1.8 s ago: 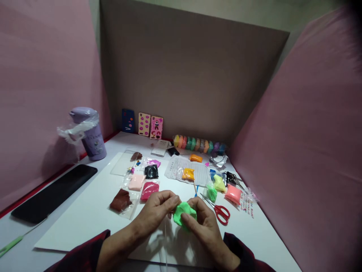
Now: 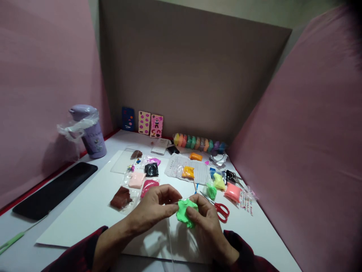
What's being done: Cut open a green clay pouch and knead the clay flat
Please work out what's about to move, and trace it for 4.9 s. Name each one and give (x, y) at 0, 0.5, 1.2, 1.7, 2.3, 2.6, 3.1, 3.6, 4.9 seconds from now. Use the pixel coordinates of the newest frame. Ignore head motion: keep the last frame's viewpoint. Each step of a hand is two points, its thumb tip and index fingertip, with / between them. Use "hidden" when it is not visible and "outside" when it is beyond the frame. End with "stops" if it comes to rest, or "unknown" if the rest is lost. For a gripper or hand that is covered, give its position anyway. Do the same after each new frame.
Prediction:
green clay: (186, 212) (186, 212) (186, 212) (185, 215) (187, 210) (189, 210) (189, 210) (189, 210) (192, 218)
clear phone case: (184, 235) (185, 235) (185, 235) (184, 238) (186, 234) (187, 234) (187, 234) (187, 233) (189, 244)
left hand: (182, 208)/(181, 202) (179, 207)/(182, 206) (178, 202)/(178, 205) (182, 205)/(178, 204) (178, 198)/(178, 198) (179, 202)/(177, 202) (176, 201)/(178, 199) (177, 204)/(181, 200) (182, 204)/(178, 213)
right hand: (189, 207)/(191, 207) (188, 208)/(191, 208) (188, 208)/(191, 207) (186, 211)/(189, 210) (189, 206)/(192, 207) (190, 206)/(193, 206) (190, 205)/(194, 207) (191, 207)/(194, 208) (193, 213)/(196, 212)

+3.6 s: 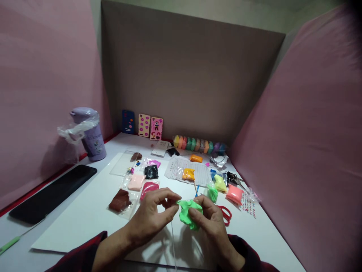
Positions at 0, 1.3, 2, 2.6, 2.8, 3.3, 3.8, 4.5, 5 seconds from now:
green clay: (189, 212) (192, 221) (192, 223) (191, 224) (190, 226) (189, 229) (191, 225) (194, 221) (195, 219)
clear phone case: (188, 236) (190, 248) (190, 250) (188, 251) (188, 253) (187, 254) (189, 252) (191, 248) (191, 246)
left hand: (177, 206)/(181, 202) (182, 206)/(178, 216) (183, 208)/(177, 214) (186, 213)/(180, 213) (184, 210)/(178, 216) (185, 213)/(179, 218) (181, 210)/(178, 216) (180, 207)/(179, 212) (180, 210)/(175, 215)
right hand: (191, 209)/(195, 211) (194, 215)/(197, 214) (193, 217)/(196, 215) (192, 219)/(195, 218) (191, 220)/(195, 219) (190, 224)/(194, 221) (193, 220)/(197, 217) (196, 216)/(200, 213) (197, 214)/(201, 212)

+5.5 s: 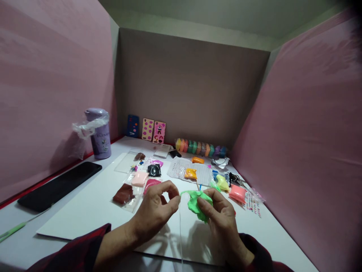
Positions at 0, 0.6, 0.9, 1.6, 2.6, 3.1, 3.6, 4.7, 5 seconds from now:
left hand: (180, 197)/(178, 203) (181, 196)/(178, 193) (188, 211)/(188, 203) (179, 206)/(184, 208) (179, 200)/(179, 205) (180, 197)/(181, 201) (180, 195)/(177, 198) (186, 192)/(184, 195) (187, 198)/(182, 201)

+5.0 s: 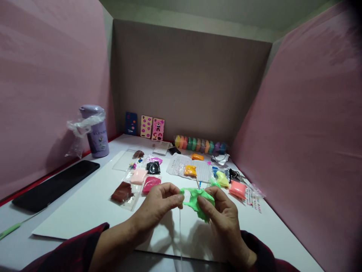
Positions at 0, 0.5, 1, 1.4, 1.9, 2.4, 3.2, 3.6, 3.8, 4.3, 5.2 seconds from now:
green clay: (198, 202) (198, 203) (198, 203) (196, 204) (196, 204) (196, 206) (196, 205) (196, 206) (196, 206) (195, 210) (193, 215)
clear phone case: (195, 228) (195, 229) (195, 228) (195, 229) (194, 230) (194, 231) (194, 231) (194, 231) (194, 231) (193, 234) (192, 237)
left hand: (187, 195)/(181, 199) (184, 193)/(184, 197) (182, 194)/(185, 190) (182, 190)/(180, 193) (180, 188)/(178, 193) (185, 194)/(184, 195) (188, 200)/(178, 196) (183, 195)/(179, 198) (182, 192)/(180, 193) (184, 197)/(181, 200) (183, 202)/(181, 201)
right hand: (200, 197)/(205, 198) (201, 197)/(205, 198) (201, 197)/(204, 199) (200, 198)/(205, 199) (199, 199)/(206, 200) (199, 200)/(205, 201) (199, 200)/(204, 201) (199, 202)/(204, 203) (199, 201)/(204, 202) (198, 205)/(203, 204) (195, 209)/(200, 211)

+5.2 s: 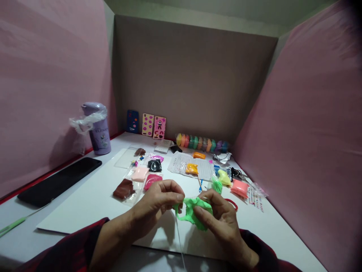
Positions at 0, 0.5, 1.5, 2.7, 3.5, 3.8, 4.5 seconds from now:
green clay: (195, 212) (194, 213) (192, 214) (202, 198) (201, 202) stops
clear phone case: (193, 234) (193, 235) (191, 236) (199, 226) stops
left hand: (185, 199)/(183, 199) (186, 191)/(182, 196) (189, 190)/(184, 197) (181, 199)/(193, 191) (190, 192)/(190, 200) (190, 199)/(190, 198) (190, 200)/(185, 201)
right hand: (197, 206)/(202, 208) (196, 206)/(201, 208) (194, 208)/(199, 210) (207, 192)/(211, 193) (206, 196)/(209, 197) stops

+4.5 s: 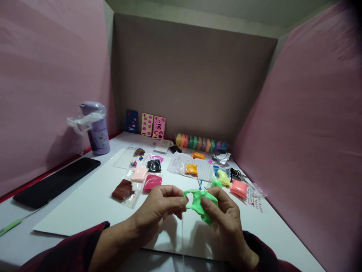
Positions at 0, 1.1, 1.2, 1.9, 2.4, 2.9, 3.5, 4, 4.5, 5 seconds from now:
green clay: (200, 204) (195, 209) (195, 209) (195, 209) (196, 208) (199, 206) (201, 202) stops
left hand: (190, 201)/(185, 203) (189, 195)/(186, 200) (187, 191)/(186, 200) (190, 196)/(185, 202) (187, 194)/(184, 201) (186, 192)/(185, 199) (187, 195)/(186, 200) (190, 198)/(186, 202) (191, 202)/(187, 204) (190, 197)/(188, 205)
right hand: (205, 198)/(208, 198) (198, 201)/(202, 205) (197, 202)/(202, 206) (197, 203)/(201, 206) (200, 202)/(203, 204) (201, 199)/(206, 201) (205, 196)/(208, 198) stops

